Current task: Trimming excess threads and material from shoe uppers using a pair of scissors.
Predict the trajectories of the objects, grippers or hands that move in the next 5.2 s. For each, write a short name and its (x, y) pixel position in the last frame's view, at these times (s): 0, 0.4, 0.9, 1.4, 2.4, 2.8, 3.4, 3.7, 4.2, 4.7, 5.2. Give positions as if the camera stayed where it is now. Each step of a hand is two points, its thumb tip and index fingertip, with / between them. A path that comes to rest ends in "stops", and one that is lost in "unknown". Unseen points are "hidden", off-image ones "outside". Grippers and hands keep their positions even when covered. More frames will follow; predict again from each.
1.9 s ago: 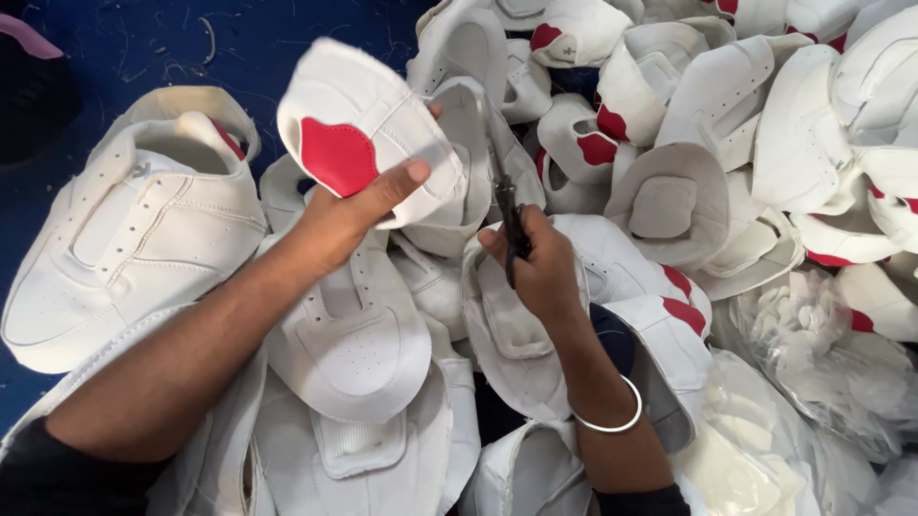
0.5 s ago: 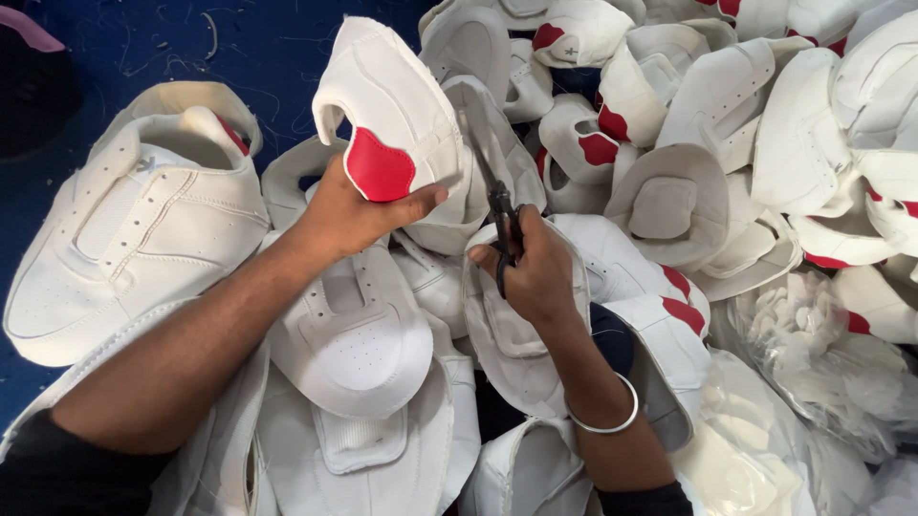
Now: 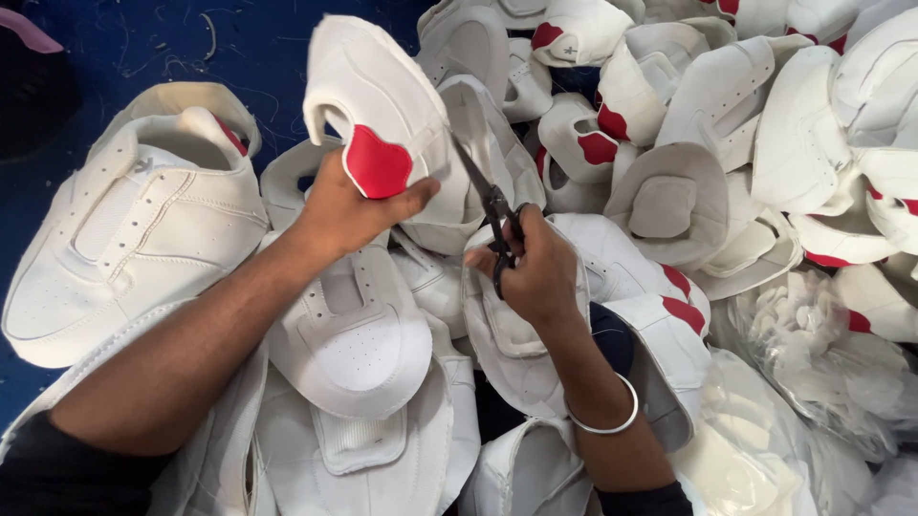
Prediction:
black-handled scissors: (493, 201) (482, 201) (486, 195) (484, 198) (500, 193) (502, 188) (644, 181) (638, 175) (627, 173) (621, 167) (624, 174)
white shoe upper with red heel patch: (376, 112) (364, 101) (359, 97) (379, 104) (412, 122) (421, 136) (516, 142) (534, 133) (489, 149) (465, 155) (465, 154)
left hand: (431, 194)/(414, 184) (427, 189)/(404, 184) (418, 190)/(401, 168) (423, 205)/(414, 187) (417, 243)/(421, 218) (428, 250)/(424, 225) (428, 231)/(452, 229) (439, 178)/(429, 183) (446, 205)/(429, 142) (358, 104)/(379, 120) (333, 92)/(356, 115)
right hand: (465, 252)/(516, 247) (479, 241)/(519, 245) (475, 245)/(505, 254) (460, 258)/(510, 249) (469, 249)/(512, 244) (475, 242)/(499, 248) (555, 211)/(552, 171) (582, 215)/(561, 166) (571, 215)/(548, 177) (549, 224)/(535, 178) (550, 216)/(549, 181)

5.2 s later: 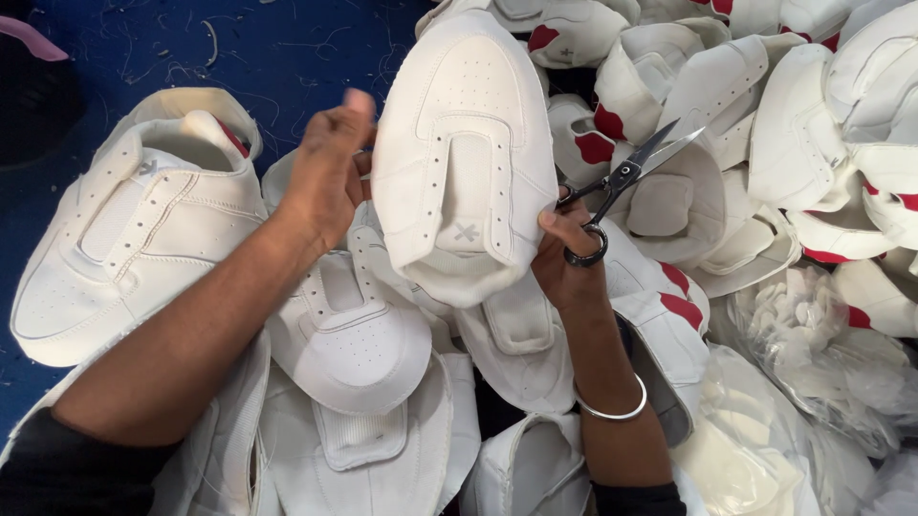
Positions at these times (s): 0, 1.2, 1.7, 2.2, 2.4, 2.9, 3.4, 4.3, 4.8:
black-handled scissors: (622, 176) (636, 195) (625, 169) (750, 233) (758, 227) (704, 185) (639, 164) (595, 171) (582, 176)
white shoe upper with red heel patch: (465, 158) (498, 118) (476, 127) (846, 86) hidden hidden hidden hidden hidden
white shoe upper with red heel patch: (445, 165) (445, 165) (445, 165) (445, 165) (445, 165) (445, 165) (446, 162) (532, 294) (508, 266)
left hand: (334, 98)/(358, 121) (432, 174)/(429, 175) (329, 114)/(317, 99) (332, 120)/(324, 109) (402, 169)/(398, 149) (475, 285)/(480, 275) (428, 261)/(449, 252) (475, 348)/(520, 323) (438, 226)/(490, 209)
right hand: (550, 219)/(548, 184) (531, 230)/(540, 197) (539, 238)/(556, 227) (778, 235)/(754, 190) (722, 205)/(709, 177) (646, 196)/(631, 197) (582, 193)/(572, 197) (569, 301)/(560, 274) (617, 224)/(533, 221)

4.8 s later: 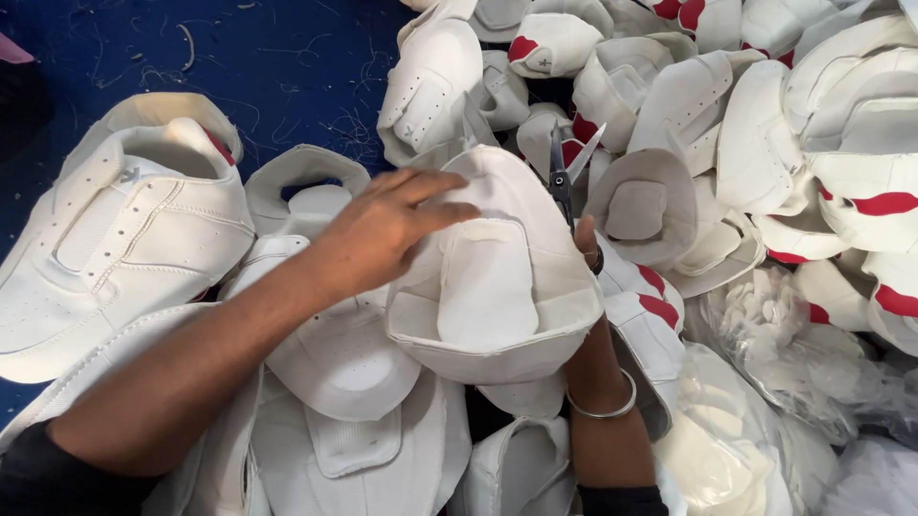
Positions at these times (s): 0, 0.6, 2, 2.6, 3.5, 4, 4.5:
black-handled scissors: (559, 183) (554, 183) (463, 216) (590, 186) (580, 188) (582, 205) (483, 201)
white shoe upper with red heel patch: (492, 269) (458, 125) (345, 75) (458, 153) (453, 143) (444, 141) (368, 93)
left hand: (424, 231)/(475, 214) (392, 173)/(399, 164) (309, 106)/(358, 98) (412, 172)/(423, 183) (423, 194)/(438, 177) (423, 198)/(441, 180) (373, 142)/(371, 131)
right hand: (593, 228)/(513, 226) (539, 214)/(511, 221) (464, 266)/(510, 242) (517, 231)/(518, 224) (506, 252)/(520, 237) (506, 264)/(523, 244) (468, 253)/(504, 249)

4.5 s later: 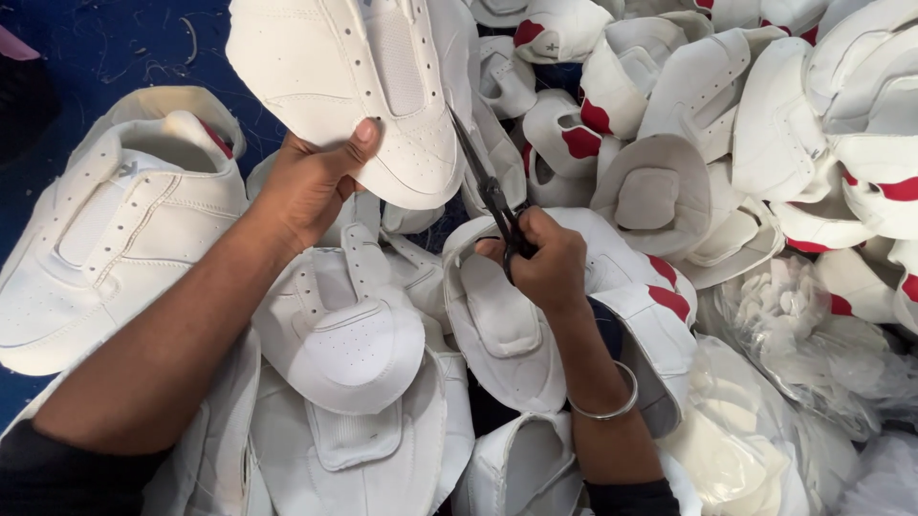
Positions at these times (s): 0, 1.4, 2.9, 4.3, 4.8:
black-handled scissors: (491, 192) (484, 191) (526, 185) (542, 230) (499, 184)
white shoe upper with red heel patch: (366, 79) (368, 85) (393, 92) (452, 180) (353, 103)
left hand: (376, 131)/(376, 120) (381, 136)/(383, 120) (389, 149)/(384, 130) (441, 188)/(422, 115) (373, 127)/(351, 87)
right hand: (475, 245)/(513, 241) (476, 239)/(522, 245) (498, 231)/(506, 236) (472, 263)/(477, 240) (477, 246)/(493, 234)

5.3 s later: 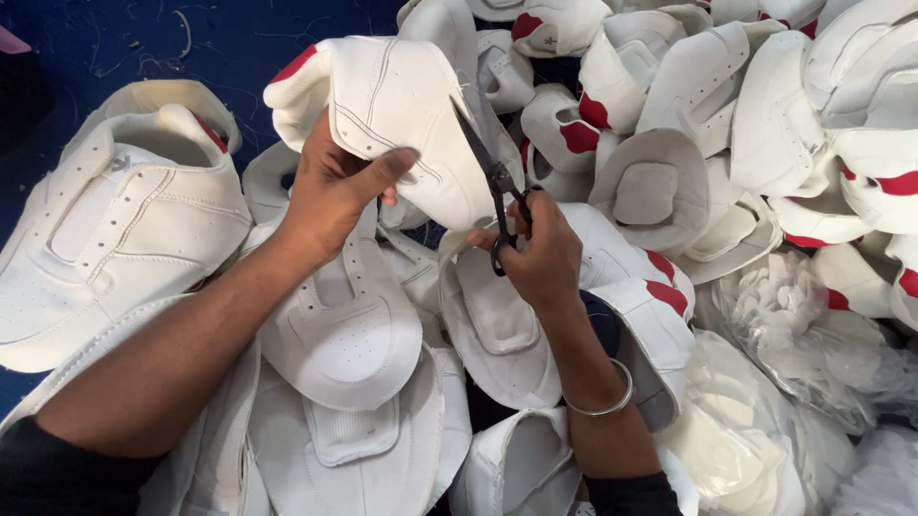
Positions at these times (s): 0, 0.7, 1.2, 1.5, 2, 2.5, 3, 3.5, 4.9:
black-handled scissors: (498, 178) (487, 189) (509, 187) (573, 163) (635, 194) (627, 193) (590, 176) (476, 183) (471, 185)
white shoe upper with red heel patch: (387, 126) (390, 126) (397, 128) (387, 127) (474, 146) (477, 144) (430, 138) (375, 80) (375, 84)
left hand: (405, 157)/(390, 113) (412, 164)/(399, 116) (408, 158)/(402, 123) (331, 142)/(387, 142) (382, 146)/(402, 119) (439, 218)/(429, 155) (428, 191)/(406, 157) (384, 138)/(348, 106) (386, 141)/(342, 112)
right hand: (463, 235)/(520, 215) (467, 234)/(516, 237) (478, 233)/(501, 238) (564, 215)/(502, 221) (512, 227)/(552, 201) (520, 232)/(525, 196) (519, 207)/(528, 204) (477, 233)/(506, 231) (505, 233)/(514, 228)

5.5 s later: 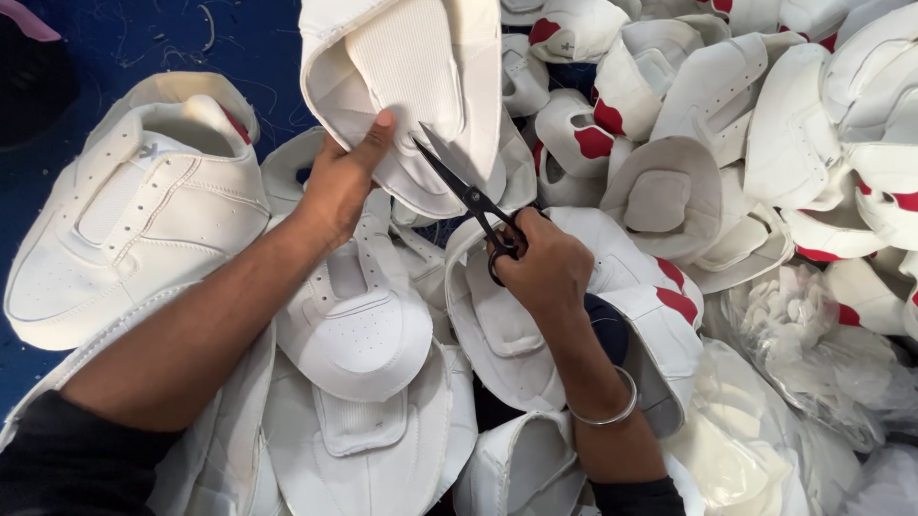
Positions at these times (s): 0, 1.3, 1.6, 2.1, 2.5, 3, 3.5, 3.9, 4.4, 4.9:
white shoe upper with red heel patch: (404, 86) (405, 87) (404, 86) (403, 86) (441, 116) (454, 113) (458, 117) (407, 118) (400, 104) (404, 101)
left hand: (385, 116)/(370, 114) (401, 131)/(377, 109) (413, 155)/(370, 112) (412, 158)/(379, 118) (432, 174)/(415, 136) (438, 184)/(422, 147) (410, 130)/(432, 138) (409, 133)/(411, 127) (410, 136)/(389, 129) (414, 139)/(388, 130)
right hand: (494, 242)/(518, 241) (463, 262)/(500, 263) (457, 261)/(512, 255) (467, 255)/(503, 254) (462, 246)/(520, 245) (494, 242)/(512, 242) (476, 260)/(487, 259) (488, 247)/(507, 254) (468, 239)/(526, 247) (488, 223)/(540, 239)

